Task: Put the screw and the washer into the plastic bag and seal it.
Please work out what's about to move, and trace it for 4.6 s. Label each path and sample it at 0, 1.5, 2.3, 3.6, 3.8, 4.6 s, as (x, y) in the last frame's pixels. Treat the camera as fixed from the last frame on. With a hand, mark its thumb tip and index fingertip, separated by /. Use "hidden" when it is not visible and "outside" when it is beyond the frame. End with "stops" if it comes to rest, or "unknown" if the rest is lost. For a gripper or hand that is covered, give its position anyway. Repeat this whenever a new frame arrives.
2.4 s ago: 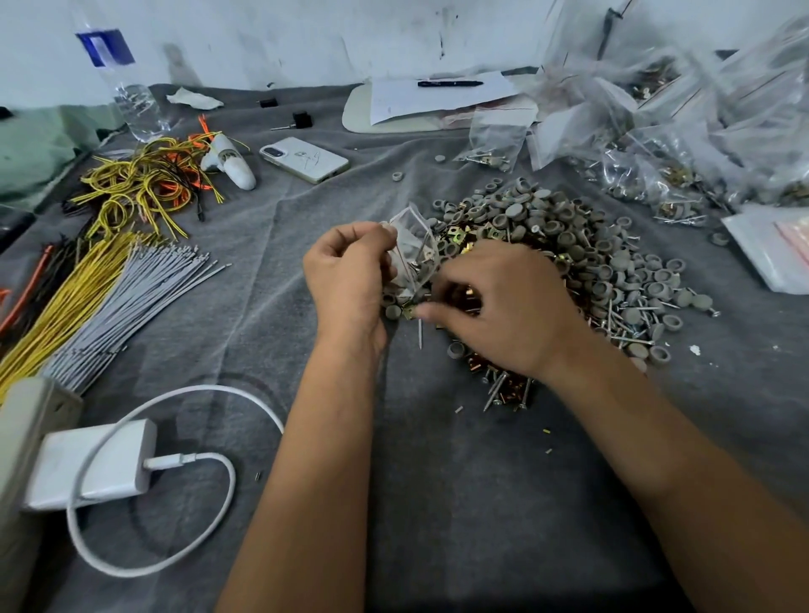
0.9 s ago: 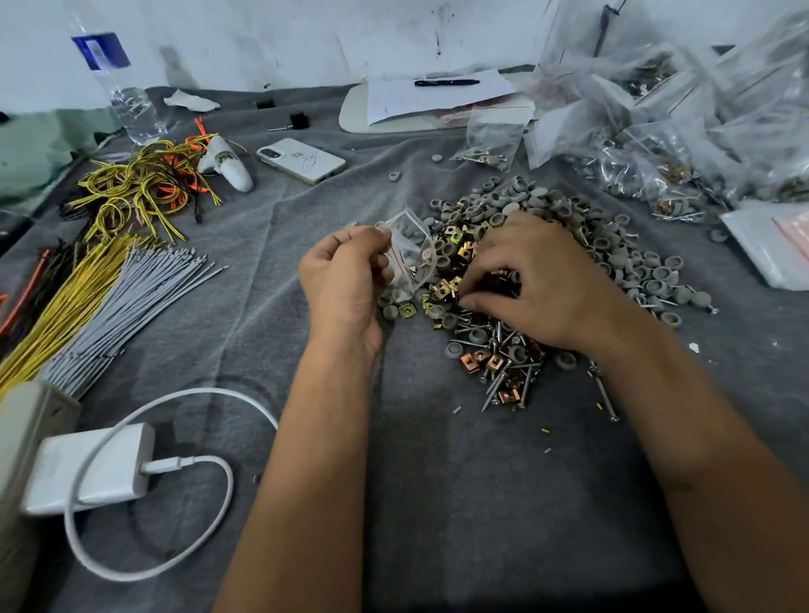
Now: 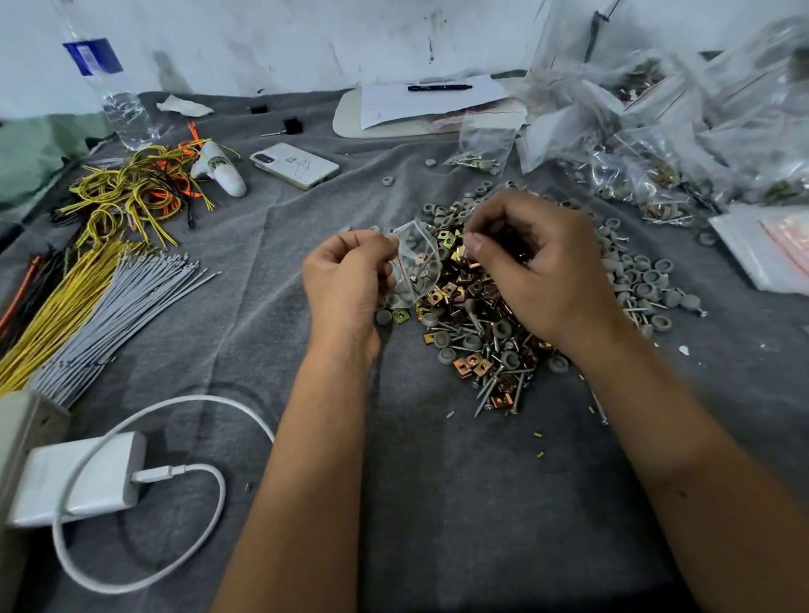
clear zip bag with red seal: (412, 263) (427, 220) (405, 254) (371, 269) (390, 277) (387, 278)
left hand: (395, 249)/(387, 247) (321, 201)/(343, 229) (364, 225)/(357, 258) (337, 262)/(348, 280) (370, 269)/(378, 288) (363, 254)/(381, 238)
right hand: (469, 241)/(467, 237) (442, 167)/(460, 202) (425, 185)/(444, 227) (421, 302)/(424, 285) (437, 281)/(441, 268) (432, 301)/(417, 285)

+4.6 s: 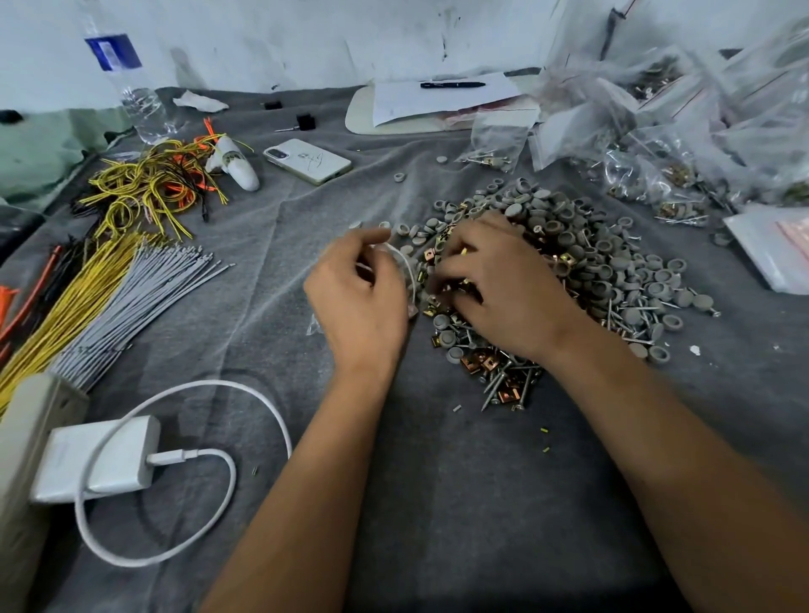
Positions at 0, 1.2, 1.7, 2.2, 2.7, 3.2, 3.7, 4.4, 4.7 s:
clear zip bag with red seal: (397, 272) (343, 306) (340, 303) (423, 290) (425, 282) (419, 294) (402, 275) (408, 275) (424, 290)
left hand: (374, 247)/(393, 232) (437, 258)/(441, 266) (429, 259)/(434, 268) (417, 243)/(425, 251) (413, 272)/(436, 238) (413, 259)/(413, 245) (385, 237)/(377, 232) (392, 243)/(389, 240) (416, 250)/(411, 247)
right hand: (441, 295)/(427, 279) (453, 242)/(446, 245) (468, 237)/(464, 233) (447, 250)/(449, 239) (449, 253)/(447, 245) (435, 279)/(433, 259) (443, 293)/(451, 268) (442, 271)/(444, 261) (437, 266)/(437, 250)

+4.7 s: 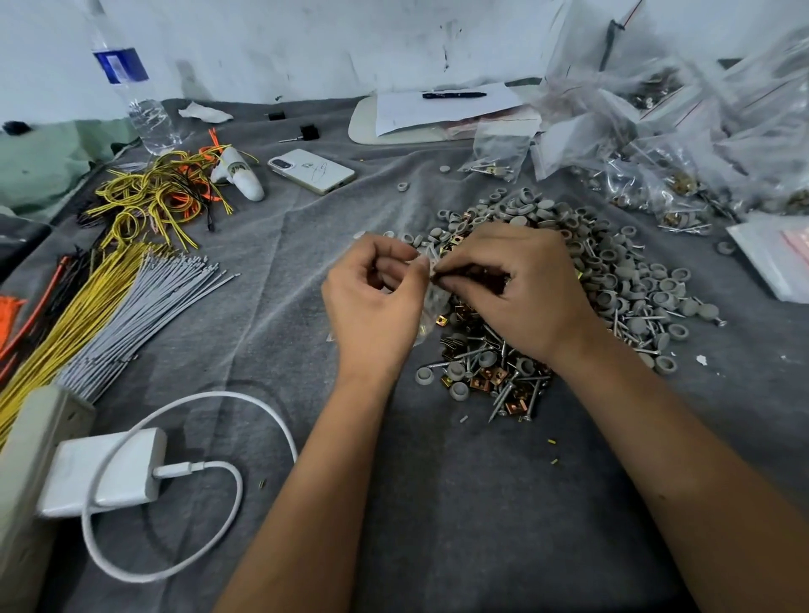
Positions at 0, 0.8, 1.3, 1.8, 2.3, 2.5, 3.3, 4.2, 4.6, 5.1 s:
clear zip bag with red seal: (430, 301) (427, 294) (435, 304) (438, 312) (441, 313) (443, 312) (428, 292) (420, 283) (406, 272) (385, 267)
left hand: (421, 260)/(417, 258) (418, 258)/(415, 257) (435, 266)/(441, 256) (440, 276)/(439, 276) (446, 283)/(445, 286) (447, 287)/(444, 289) (424, 250)/(424, 252) (407, 253)/(405, 246) (377, 242)/(377, 240) (347, 239)/(349, 239)
right hand: (442, 277)/(442, 261) (452, 282)/(446, 259) (457, 272)/(454, 261) (455, 284)/(449, 279) (463, 292)/(459, 286) (465, 294)/(465, 291) (431, 275)/(434, 275) (426, 297)/(421, 287) (439, 265)/(443, 249) (403, 328)/(416, 316)

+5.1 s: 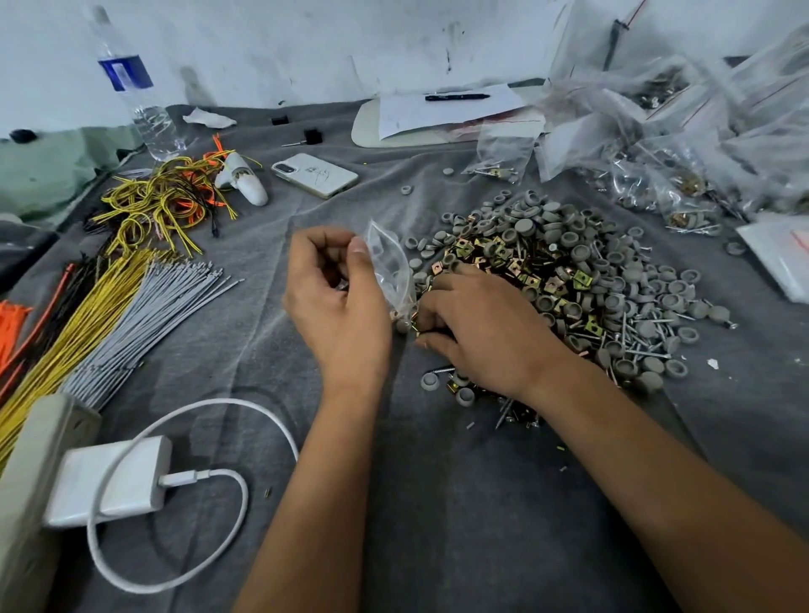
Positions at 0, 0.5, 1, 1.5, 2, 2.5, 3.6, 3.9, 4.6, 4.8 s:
clear zip bag with red seal: (391, 272) (433, 290) (413, 270) (481, 248) (464, 256) (472, 308) (472, 333) (474, 333) (472, 327) (474, 320)
left hand: (352, 244)/(354, 244) (415, 259)/(416, 253) (388, 242)/(381, 245) (446, 250)/(456, 247) (431, 241)/(455, 265) (427, 249)/(442, 264) (454, 273)/(451, 277) (454, 275)/(448, 279) (448, 268)/(444, 275) (441, 272)/(442, 276)
right hand: (409, 333)/(421, 321) (441, 278)/(440, 264) (420, 295)/(432, 281) (527, 188)/(518, 175) (490, 231)/(487, 258) (489, 227)/(484, 251) (457, 261)/(460, 259) (457, 260)/(460, 264) (477, 240)/(476, 247) (490, 230)/(489, 242)

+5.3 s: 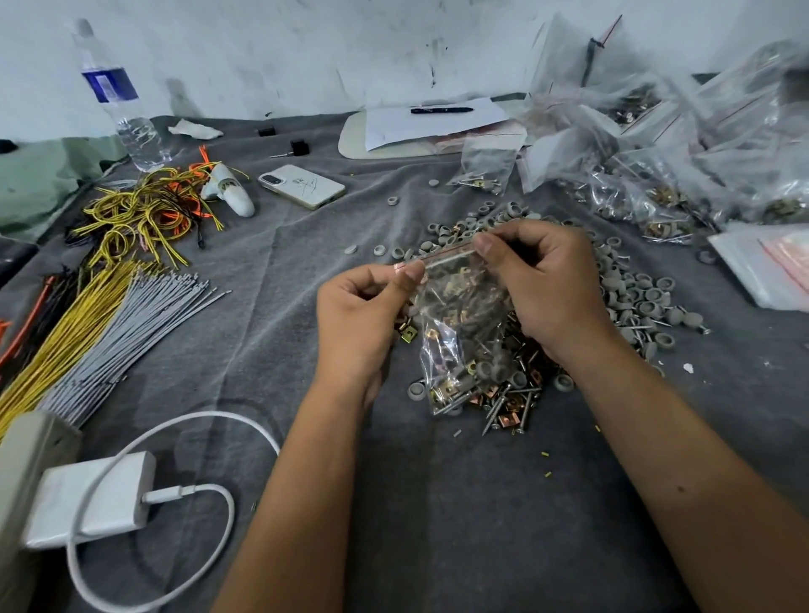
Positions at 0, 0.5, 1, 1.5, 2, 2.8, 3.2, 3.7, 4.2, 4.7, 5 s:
clear zip bag with red seal: (460, 322) (457, 326) (455, 333) (455, 337) (453, 337) (460, 242) (547, 143) (602, 160) stops
left hand: (419, 267)/(418, 281) (429, 269)/(426, 277) (436, 275)/(433, 277) (438, 281)/(439, 282) (436, 284)/(432, 288) (464, 252)/(476, 271) (583, 135)/(554, 116) (668, 201)/(647, 202) outside (766, 301)/(802, 261) outside
right hand: (476, 234)/(475, 242) (465, 248)/(465, 250) (451, 265)/(453, 262) (448, 271)/(445, 270) (451, 273)/(449, 276) (537, 186)/(519, 198) (625, 139)/(640, 147) (788, 221)/(802, 221) outside outside outside

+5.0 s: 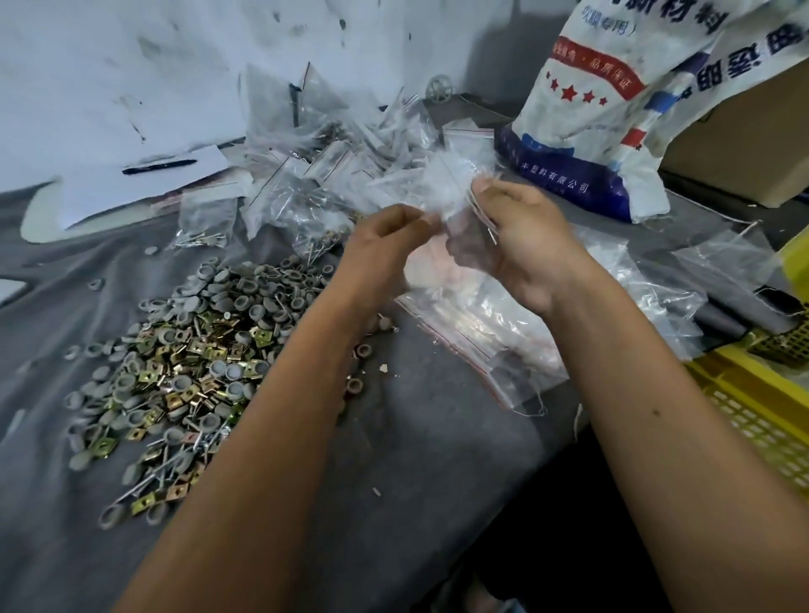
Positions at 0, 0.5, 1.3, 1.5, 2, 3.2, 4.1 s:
clear zip bag with red seal: (449, 209) (147, 390) (86, 404) (99, 397) (105, 405) outside (21, 377)
left hand: (427, 231)/(435, 236) (100, 374)/(91, 389) (72, 376)/(78, 390) (77, 372)/(84, 386) (95, 378)/(86, 401) outside (115, 387)/(113, 396)
right hand: (471, 181)/(458, 208) (200, 340)/(204, 369) (93, 383)/(134, 405) (107, 369)/(154, 399) (102, 380)/(102, 391) (89, 487)/(100, 458) (94, 391)/(90, 372)

